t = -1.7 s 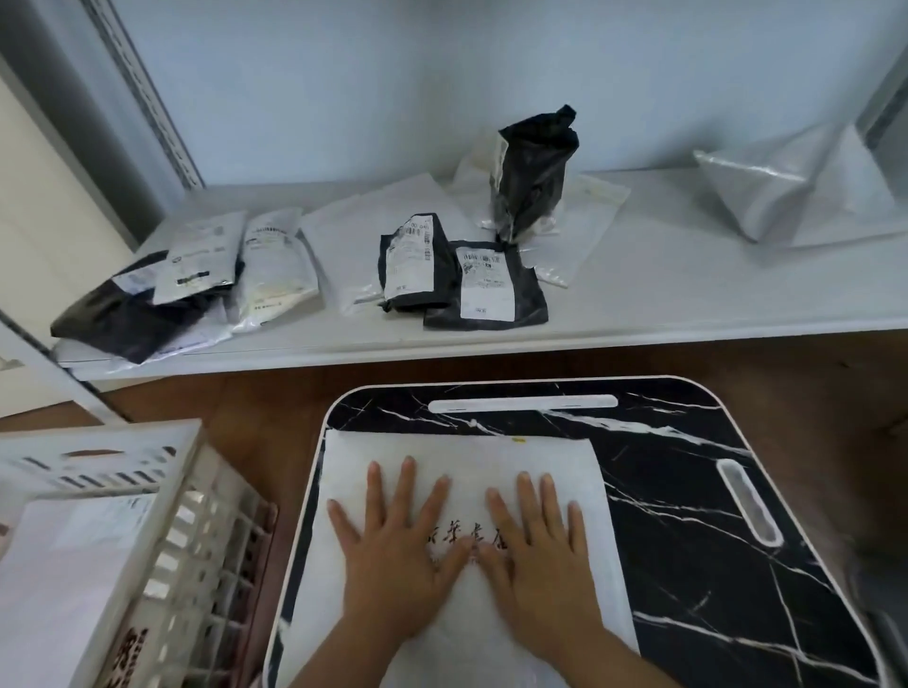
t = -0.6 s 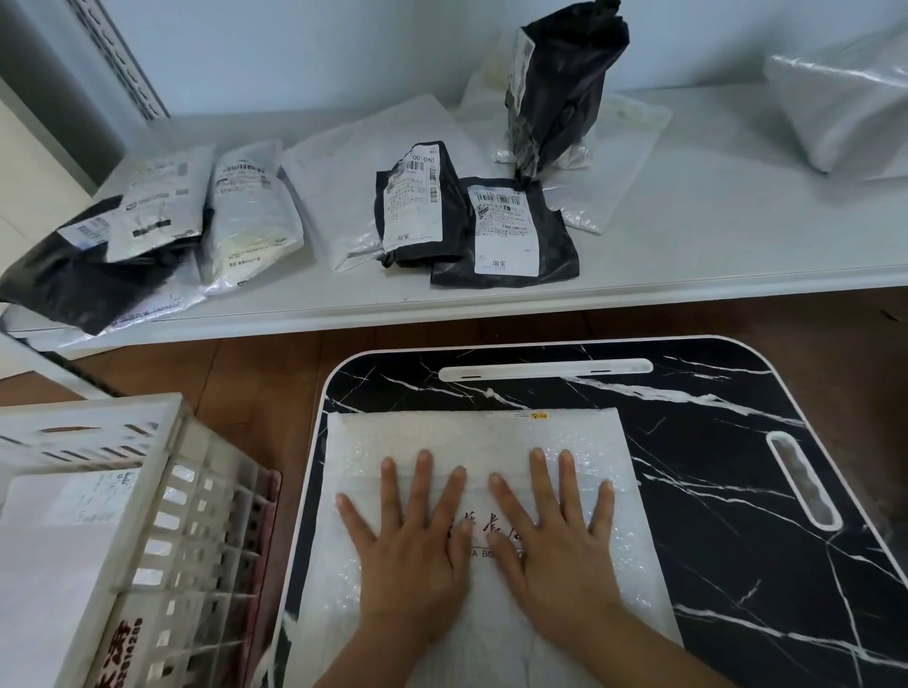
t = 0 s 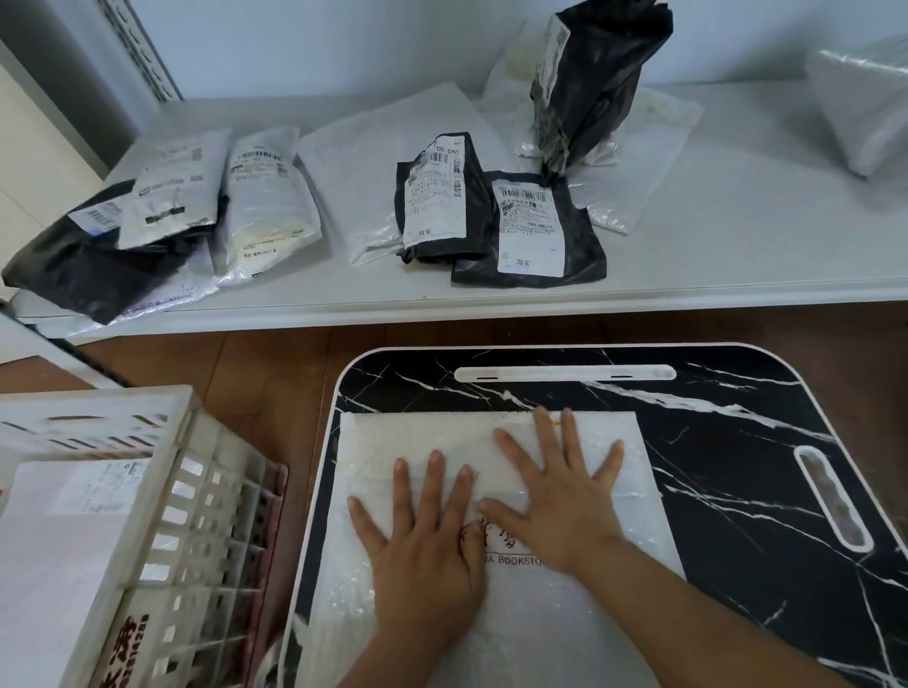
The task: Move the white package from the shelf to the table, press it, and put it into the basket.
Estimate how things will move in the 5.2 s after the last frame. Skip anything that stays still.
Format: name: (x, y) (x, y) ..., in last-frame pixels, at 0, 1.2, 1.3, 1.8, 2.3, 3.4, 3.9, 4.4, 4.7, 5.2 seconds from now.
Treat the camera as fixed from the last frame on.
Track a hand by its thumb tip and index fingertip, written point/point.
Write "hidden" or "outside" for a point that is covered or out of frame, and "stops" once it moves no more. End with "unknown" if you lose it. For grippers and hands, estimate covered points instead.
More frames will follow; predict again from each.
white padded mailer with red lettering: (497, 550) (489, 577) (489, 574) (498, 593) (468, 604) outside outside outside outside outside
left hand: (474, 527)/(464, 475) outside/(444, 547) outside/(444, 546) (419, 570)/(318, 510) (298, 509)/(300, 489) outside outside outside (42, 647)/outside (142, 636)/(78, 604)
right hand: (482, 495)/(500, 423) outside/(569, 568) outside/(581, 574) (584, 606)/(662, 538) (632, 564)/(642, 527) outside/(6, 496) outside/(38, 542) outside/(40, 569) (13, 642)/(36, 573) (19, 631)/(49, 568)

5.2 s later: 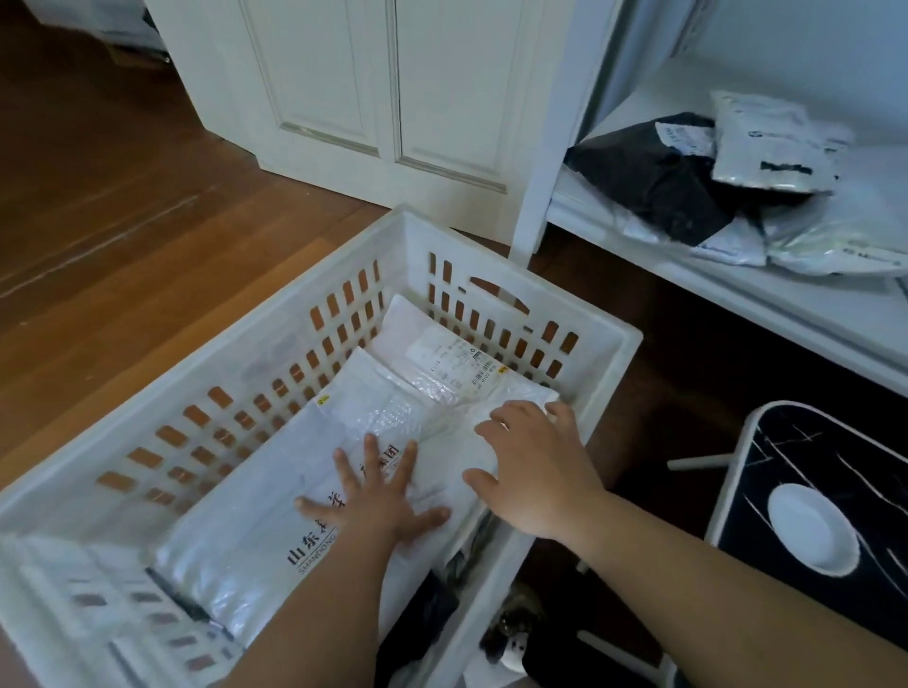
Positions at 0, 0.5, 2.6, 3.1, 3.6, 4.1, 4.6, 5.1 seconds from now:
white padded mailer with red lettering: (326, 511) (460, 435) stops
left hand: (454, 507)/(410, 439) (531, 400)/(499, 333) outside (858, 597)/(835, 579) outside outside outside outside
right hand: (460, 457)/(470, 413) (653, 467)/(654, 415) outside outside outside outside outside outside

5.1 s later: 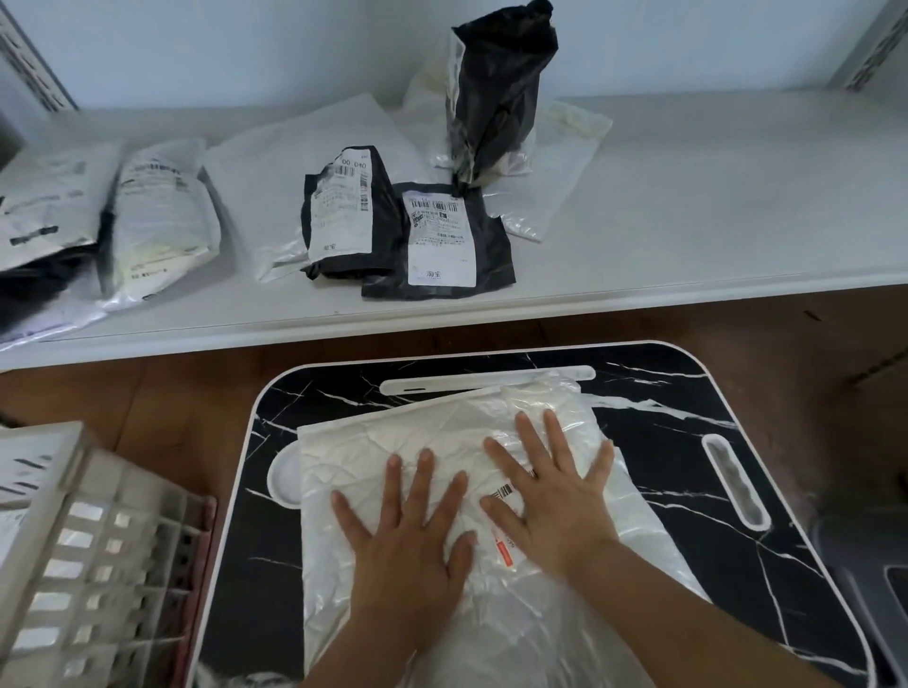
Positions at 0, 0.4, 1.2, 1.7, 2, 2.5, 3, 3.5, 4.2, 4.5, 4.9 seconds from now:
glossy white mailer with barcode label: (480, 536) (482, 558) (490, 577) (463, 598) (408, 616) outside outside outside outside outside outside
left hand: (466, 526)/(452, 481) (469, 526)/(463, 466) outside/(476, 564) (359, 602)/(290, 592) (257, 600)/(239, 581) outside outside outside outside/(50, 618) (25, 632)/outside (24, 621)/outside
right hand: (482, 492)/(486, 433) (513, 687)/(525, 538) (526, 685)/(541, 591) (576, 577)/(629, 576) (544, 573)/(582, 572) outside outside outside outside/(19, 625) outside outside

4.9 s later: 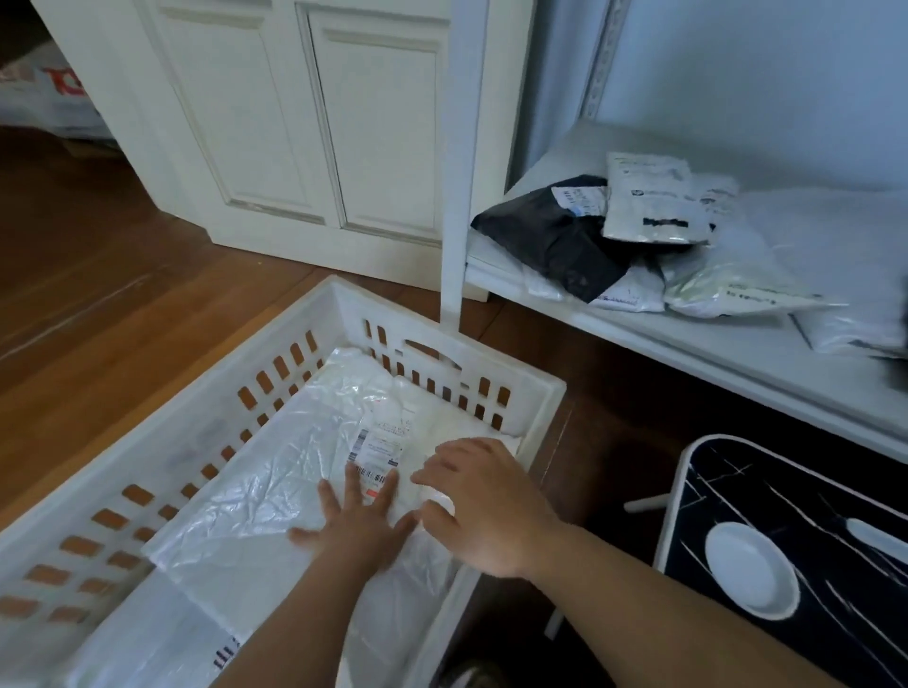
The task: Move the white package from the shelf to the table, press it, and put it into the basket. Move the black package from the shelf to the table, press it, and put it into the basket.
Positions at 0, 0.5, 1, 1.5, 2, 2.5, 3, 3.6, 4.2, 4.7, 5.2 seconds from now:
glossy white mailer with barcode label: (326, 496) (341, 436) stops
left hand: (421, 506)/(390, 463) (713, 402)/(675, 378) outside outside outside outside outside (875, 673)/(864, 666) (849, 564)/(870, 599) outside outside
right hand: (416, 492)/(406, 460) outside outside outside outside unknown

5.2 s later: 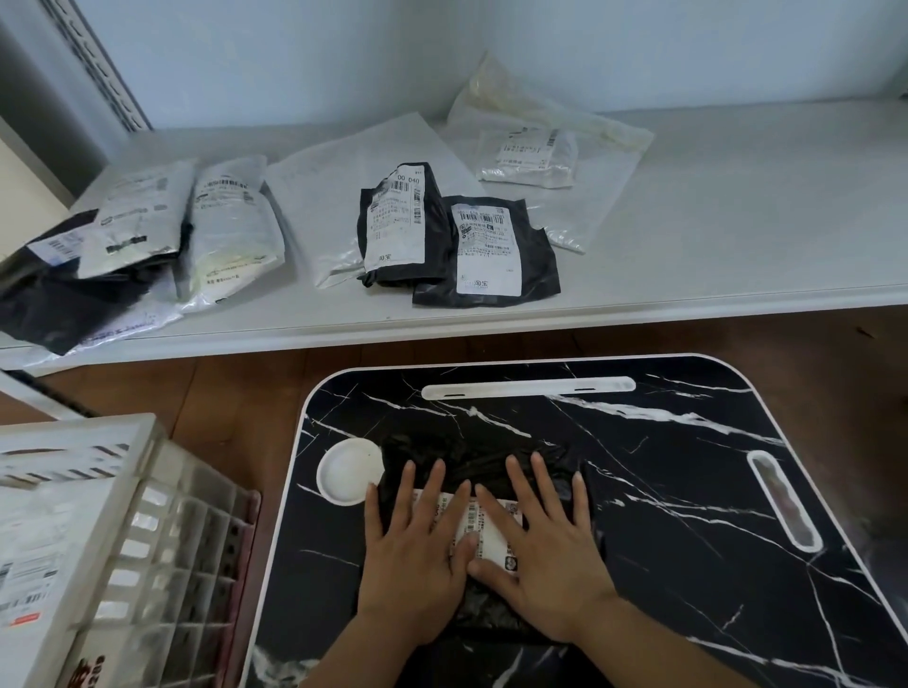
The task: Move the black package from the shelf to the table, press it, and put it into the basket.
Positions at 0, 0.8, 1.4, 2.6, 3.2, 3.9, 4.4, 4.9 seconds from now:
larger crumpled black package: (482, 536) (471, 432) (481, 565) (475, 556) (487, 499) outside outside outside
left hand: (468, 530)/(462, 496) (331, 435)/(353, 425) (444, 540)/(441, 489) (428, 530)/(382, 472) (413, 563)/(442, 547) outside outside outside
right hand: (470, 556)/(482, 492) (590, 445)/(601, 443) (508, 572)/(508, 523) (475, 563)/(472, 492) (488, 419)/(491, 461) (56, 443)/(114, 349) outside outside

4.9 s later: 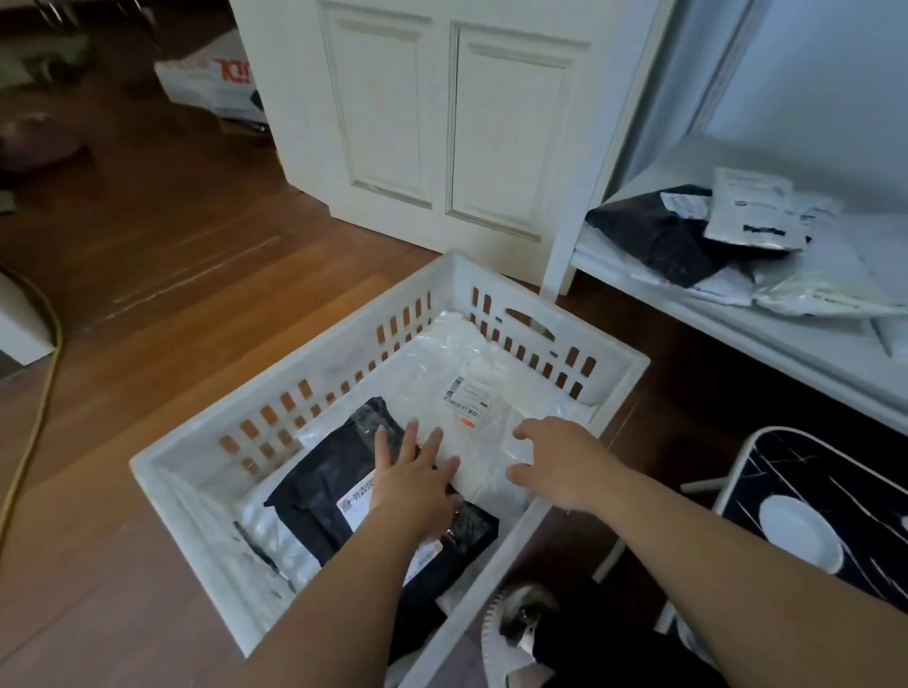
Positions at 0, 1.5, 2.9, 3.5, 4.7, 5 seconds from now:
left hand: (461, 484)/(457, 446) outside outside outside outside outside
right hand: (501, 460)/(508, 417) outside outside outside outside outside

